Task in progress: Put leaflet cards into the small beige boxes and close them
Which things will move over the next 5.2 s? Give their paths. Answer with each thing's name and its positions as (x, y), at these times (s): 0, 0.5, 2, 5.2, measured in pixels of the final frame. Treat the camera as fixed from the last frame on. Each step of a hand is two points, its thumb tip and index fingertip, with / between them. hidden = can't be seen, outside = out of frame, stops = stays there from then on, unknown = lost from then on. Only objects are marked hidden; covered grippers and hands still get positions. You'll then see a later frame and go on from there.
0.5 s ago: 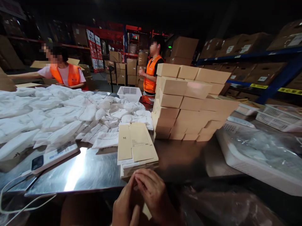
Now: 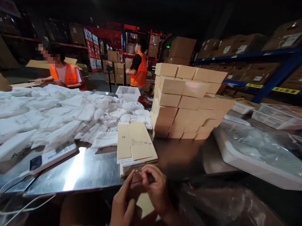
small beige cardboard box: (143, 206) (137, 204) (129, 222) (103, 200)
left hand: (133, 196)/(134, 173) (125, 195)/(126, 171) outside/(133, 220) unknown

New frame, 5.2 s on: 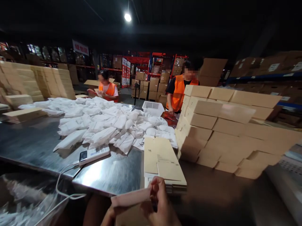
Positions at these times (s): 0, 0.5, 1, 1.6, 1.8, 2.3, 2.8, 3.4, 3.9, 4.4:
small beige cardboard box: (132, 212) outside outside outside outside outside outside outside outside outside
right hand: (142, 203)/(146, 187) outside/(164, 220) outside outside (173, 225)/outside unknown

